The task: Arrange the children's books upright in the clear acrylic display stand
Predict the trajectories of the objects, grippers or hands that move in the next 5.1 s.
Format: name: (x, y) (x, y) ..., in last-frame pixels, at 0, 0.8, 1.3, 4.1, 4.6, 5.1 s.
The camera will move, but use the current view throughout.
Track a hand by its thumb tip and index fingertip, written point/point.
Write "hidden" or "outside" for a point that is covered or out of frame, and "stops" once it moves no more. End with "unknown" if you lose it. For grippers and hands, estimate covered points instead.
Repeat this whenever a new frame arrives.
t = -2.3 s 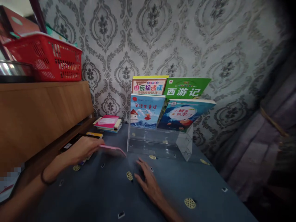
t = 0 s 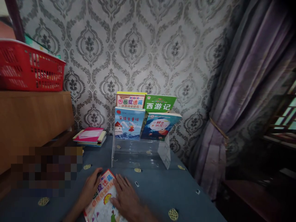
left hand: (100, 175)/(103, 171) (104, 180)/(110, 178) (104, 176)/(109, 174) unknown
right hand: (110, 201)/(112, 180) (112, 221)/(113, 195) (82, 217)/(80, 212) (152, 132)/(150, 124) (153, 132)/(150, 126) (157, 137)/(153, 130)

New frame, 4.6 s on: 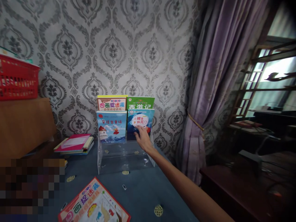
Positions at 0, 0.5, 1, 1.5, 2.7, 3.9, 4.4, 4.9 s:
red-bordered picture puzzle book: (94, 208) (94, 208) outside outside (110, 174) (155, 92) (112, 81) (115, 95)
right hand: (136, 133)/(134, 127) (140, 136)/(136, 131) (84, 215)/(78, 207) (96, 203)/(93, 191) (130, 169)/(124, 164) (170, 108)/(168, 106) (128, 89)/(129, 87) (126, 97)/(129, 96)

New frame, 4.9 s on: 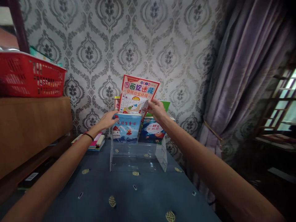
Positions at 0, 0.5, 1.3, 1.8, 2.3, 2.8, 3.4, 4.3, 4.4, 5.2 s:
red-bordered picture puzzle book: (137, 99) (128, 107) (127, 110) (128, 110) (129, 110) (128, 110) hidden hidden hidden hidden
left hand: (117, 119)/(120, 115) (117, 117)/(117, 114) (115, 113)/(114, 115) (117, 115)/(116, 116) (116, 115)/(115, 114) (117, 119)/(116, 116) (118, 120)/(117, 119) (116, 120)/(116, 119) stops
right hand: (144, 100)/(146, 99) (138, 107)/(137, 109) (140, 113)/(138, 110) (141, 113)/(140, 114) (142, 111)/(141, 109) (140, 112)/(139, 111) (140, 112)/(137, 112) (143, 112)/(140, 113) (143, 112)/(140, 114) (138, 112)/(139, 116)

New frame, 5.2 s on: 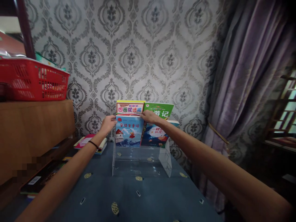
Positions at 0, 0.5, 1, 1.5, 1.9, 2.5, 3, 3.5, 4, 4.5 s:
left hand: (117, 122)/(119, 119) (117, 115)/(117, 118) (116, 118)/(118, 118) (115, 118)/(115, 116) (117, 120)/(119, 117) stops
right hand: (141, 115)/(141, 119) (142, 115)/(141, 118) (142, 115)/(141, 116) (143, 114)/(141, 117) (143, 115)/(141, 118) (142, 115)/(140, 118) (142, 115)/(140, 118) (143, 121)/(140, 118) (143, 120)/(139, 116) (141, 135)/(141, 124)

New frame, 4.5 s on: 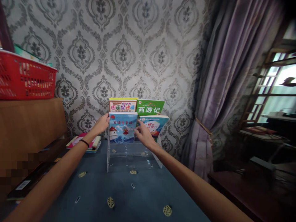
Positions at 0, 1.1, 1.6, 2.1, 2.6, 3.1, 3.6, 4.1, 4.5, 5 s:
left hand: (110, 118)/(111, 119) (111, 120)/(111, 119) (112, 116)/(113, 118) (112, 115)/(113, 120) (112, 118)/(112, 124) (111, 121)/(112, 124) (110, 121)/(111, 125) (110, 121)/(111, 125) (109, 126)/(111, 128) (109, 128)/(111, 129)

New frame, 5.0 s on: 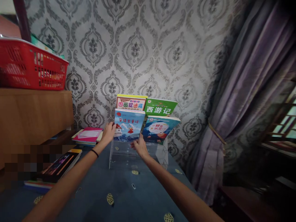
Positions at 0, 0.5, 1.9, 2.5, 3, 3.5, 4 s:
left hand: (115, 125)/(116, 125) (117, 121)/(116, 114) (115, 125)/(115, 117) (116, 119)/(117, 119) (117, 117)/(117, 121) (116, 114)/(116, 118) (117, 114)/(116, 117)
right hand: (134, 142)/(136, 132) (134, 136)/(140, 127) (135, 138)/(140, 129) (137, 120)/(134, 112) (138, 118)/(136, 117) (136, 113)/(141, 114) (138, 114)/(140, 115)

